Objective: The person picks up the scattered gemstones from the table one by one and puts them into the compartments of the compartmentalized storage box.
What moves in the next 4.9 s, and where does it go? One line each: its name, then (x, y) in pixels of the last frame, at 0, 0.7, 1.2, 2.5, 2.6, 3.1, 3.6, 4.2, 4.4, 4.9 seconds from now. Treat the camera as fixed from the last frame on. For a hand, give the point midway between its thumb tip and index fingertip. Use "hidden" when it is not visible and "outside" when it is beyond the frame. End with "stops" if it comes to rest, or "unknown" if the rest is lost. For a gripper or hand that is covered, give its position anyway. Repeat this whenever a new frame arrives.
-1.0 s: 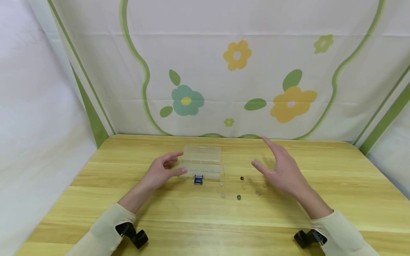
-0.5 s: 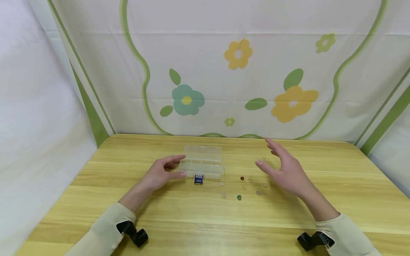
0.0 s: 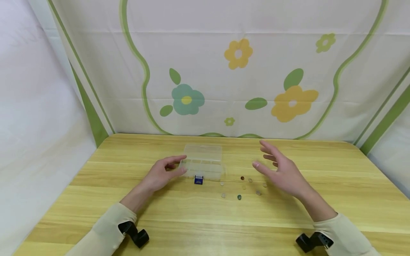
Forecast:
right hand: (258, 152) (255, 157) (252, 162) (253, 178) (252, 179) (250, 181) stops

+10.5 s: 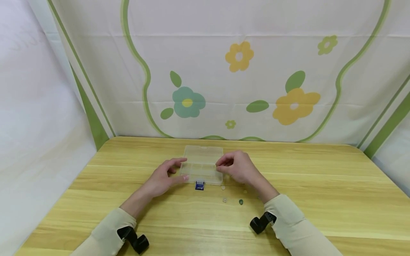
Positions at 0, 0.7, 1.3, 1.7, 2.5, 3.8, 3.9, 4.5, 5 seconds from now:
right hand: (217, 170) (217, 170) (217, 169) (217, 169) (217, 169) (221, 166) (223, 167) (237, 174) (243, 176)

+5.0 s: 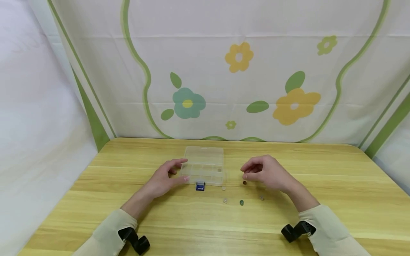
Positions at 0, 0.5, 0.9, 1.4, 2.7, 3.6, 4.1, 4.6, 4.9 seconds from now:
dark red gemstone: (245, 183) (245, 183) (244, 182) (244, 182) (244, 179) (241, 170) (233, 169) (225, 168) (221, 168)
right hand: (244, 176) (244, 182) (244, 185) (244, 186) (244, 183) (242, 172) (234, 172) (225, 170) (221, 170)

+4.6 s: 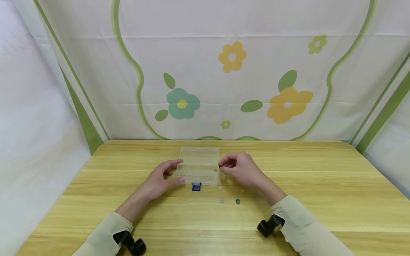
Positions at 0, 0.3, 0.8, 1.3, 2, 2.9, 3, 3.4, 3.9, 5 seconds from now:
right hand: (220, 169) (217, 170) (214, 171) (214, 171) (213, 171) (214, 171) (214, 171) (215, 170) (217, 169) (242, 168)

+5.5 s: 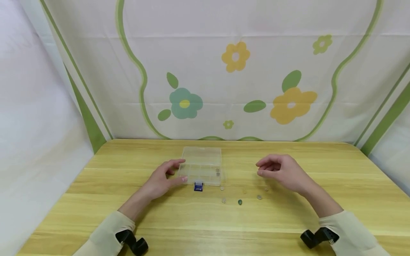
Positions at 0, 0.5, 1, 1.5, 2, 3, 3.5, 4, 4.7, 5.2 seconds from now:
pale translucent gemstone: (266, 188) (266, 188) (266, 188) (266, 188) (266, 188) (265, 189) (265, 188) (265, 183) (262, 180) (258, 179)
right hand: (258, 171) (264, 176) (264, 182) (265, 190) (264, 192) (266, 193) (266, 193) (266, 187) (263, 184) (259, 182)

